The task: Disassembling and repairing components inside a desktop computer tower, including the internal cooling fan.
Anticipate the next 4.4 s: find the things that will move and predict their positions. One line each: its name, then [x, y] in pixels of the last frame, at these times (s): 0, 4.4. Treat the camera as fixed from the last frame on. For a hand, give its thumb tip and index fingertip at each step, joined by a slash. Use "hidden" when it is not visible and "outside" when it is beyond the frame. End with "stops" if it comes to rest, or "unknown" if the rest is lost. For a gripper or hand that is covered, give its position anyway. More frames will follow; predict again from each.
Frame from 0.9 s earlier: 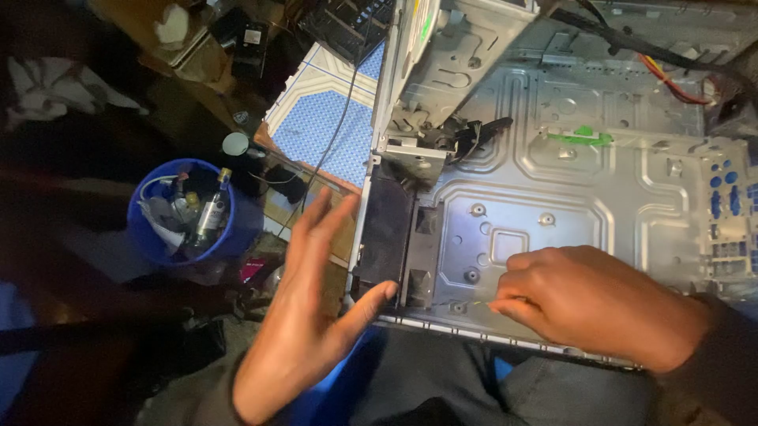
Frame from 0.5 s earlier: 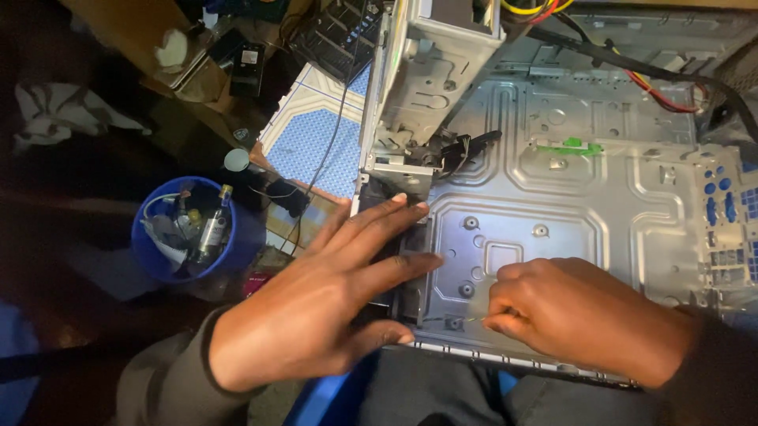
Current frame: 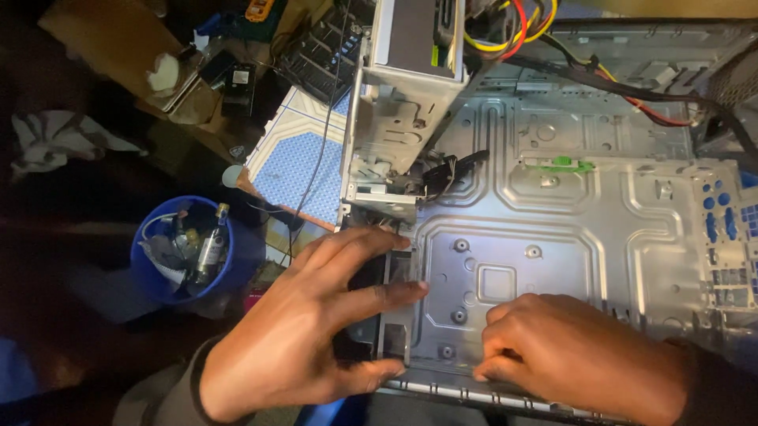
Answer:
black cooling fan with shroud: [393, 290] [367, 247]
left hand: [393, 373]/[423, 292] [346, 241]/[371, 192]
right hand: [482, 379]/[500, 373] outside

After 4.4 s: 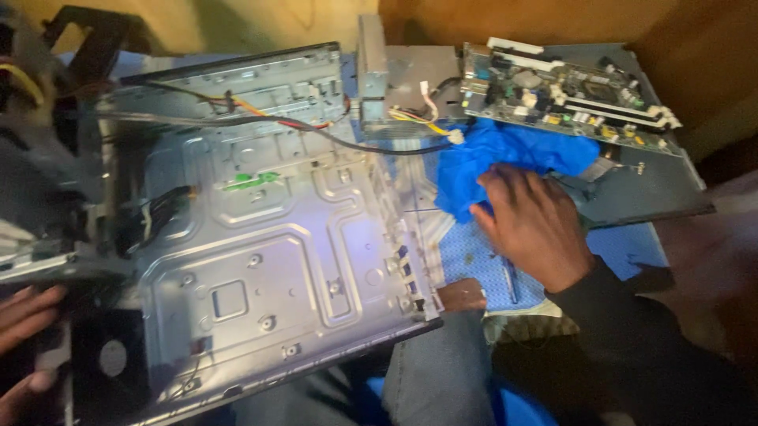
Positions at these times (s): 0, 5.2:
small thin screwdriver: [510, 279] [528, 326]
black cooling fan with shroud: [89, 359] [76, 407]
blue cloth: [503, 157] [496, 237]
left hand: [52, 371]/[53, 310] outside/[3, 388]
right hand: [477, 212]/[489, 182] [532, 333]/[547, 335]

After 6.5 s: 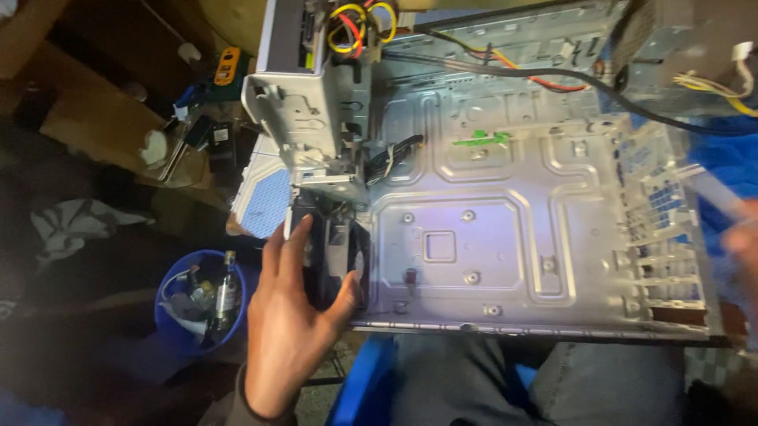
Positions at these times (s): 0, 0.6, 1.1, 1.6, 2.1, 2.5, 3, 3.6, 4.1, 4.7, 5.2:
small thin screwdriver: [569, 224] [382, 216] [377, 214] [338, 219] [331, 217] [337, 210] [331, 200] [331, 201] [331, 205] [345, 203] [330, 202]
black cooling fan with shroud: [336, 253] [326, 261] [330, 258] [326, 254] [325, 255] [324, 255] [321, 254] [323, 254] [326, 256] [328, 255] [325, 266]
left hand: [353, 278]/[301, 216] [345, 281]/[296, 225] [347, 279]/[297, 226] [345, 278]/[236, 216] [346, 273]/[272, 219] [342, 275]/[280, 221] [348, 277]/[273, 217] [344, 281]/[273, 220] [346, 284]/[275, 220] stops

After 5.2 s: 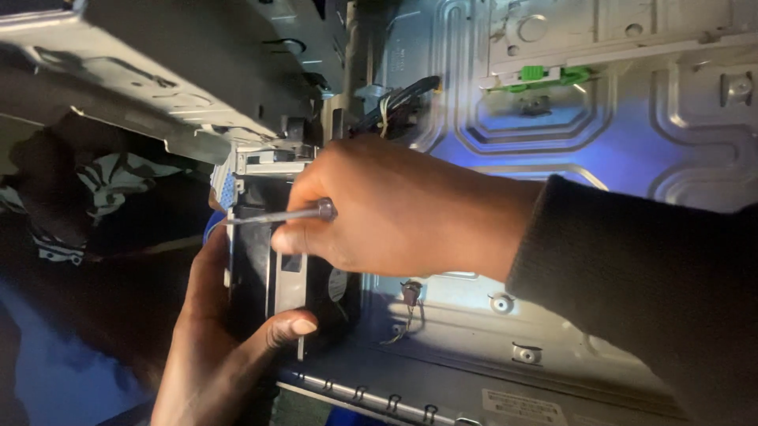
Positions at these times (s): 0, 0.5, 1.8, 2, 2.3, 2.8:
small thin screwdriver: [282, 215] [296, 223] [313, 234] [312, 232] [292, 233] [301, 235]
black cooling fan with shroud: [288, 288] [279, 281] [272, 292] [271, 292] [263, 293] [275, 299]
left hand: [309, 323]/[237, 225] [300, 314]/[232, 221] [281, 328]/[234, 224] [283, 330]/[234, 223] [277, 328]/[226, 222] [268, 332]/[231, 224]
right hand: [302, 244]/[322, 247] [288, 258]/[309, 244] [292, 294]/[345, 257] [295, 286]/[337, 264] [302, 275]/[336, 281] [308, 273]/[342, 275]

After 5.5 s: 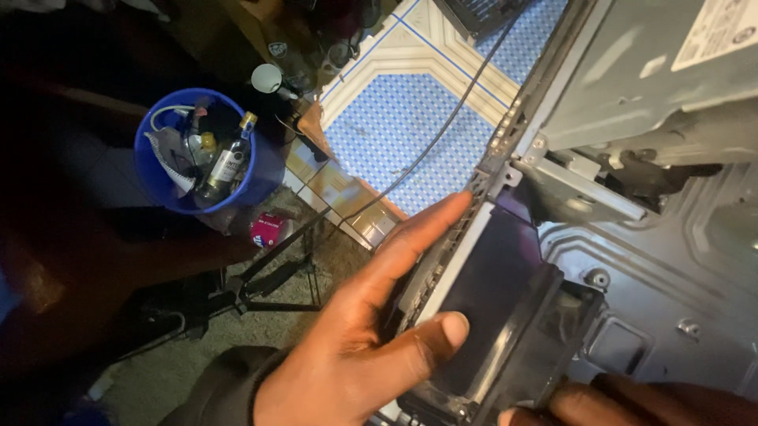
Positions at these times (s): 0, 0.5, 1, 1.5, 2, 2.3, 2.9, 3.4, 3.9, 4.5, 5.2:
small thin screwdriver: hidden hidden hidden hidden [594, 280] [595, 278] [580, 265] [577, 272] [563, 265] [553, 261] [579, 266]
black cooling fan with shroud: [509, 325] [523, 320] [525, 330] [496, 326] [507, 317] [514, 315] [533, 314] [543, 321] [526, 309] [515, 305] [510, 299]
left hand: [460, 328]/[471, 206] [459, 324]/[463, 209] [470, 325]/[474, 198] [450, 316]/[456, 198] [484, 407]/[453, 216] [476, 415]/[461, 218] [499, 409]/[453, 211] [511, 408]/[457, 209] [486, 381]/[433, 206] [470, 355]/[429, 206] [465, 354]/[422, 204]

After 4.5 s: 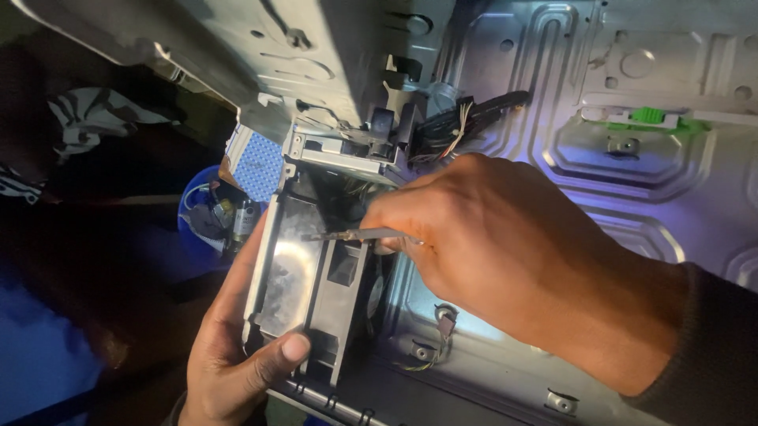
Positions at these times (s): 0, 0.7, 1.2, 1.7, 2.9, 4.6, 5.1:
small thin screwdriver: [365, 234] [358, 234] [363, 233] [345, 218] [466, 315] hidden hidden
black cooling fan with shroud: [315, 284] [316, 280] [316, 286] [314, 280] [245, 327] stops
left hand: [307, 337]/[272, 221] [305, 337]/[267, 222] [301, 341]/[264, 226] [295, 342]/[255, 221] [223, 291]/[302, 271] [281, 282]/[324, 289] [301, 301]/[337, 286]
right hand: [401, 238]/[372, 232] [401, 238]/[383, 243] [404, 237]/[376, 241] [384, 246]/[377, 242] [419, 337]/[421, 307] unknown

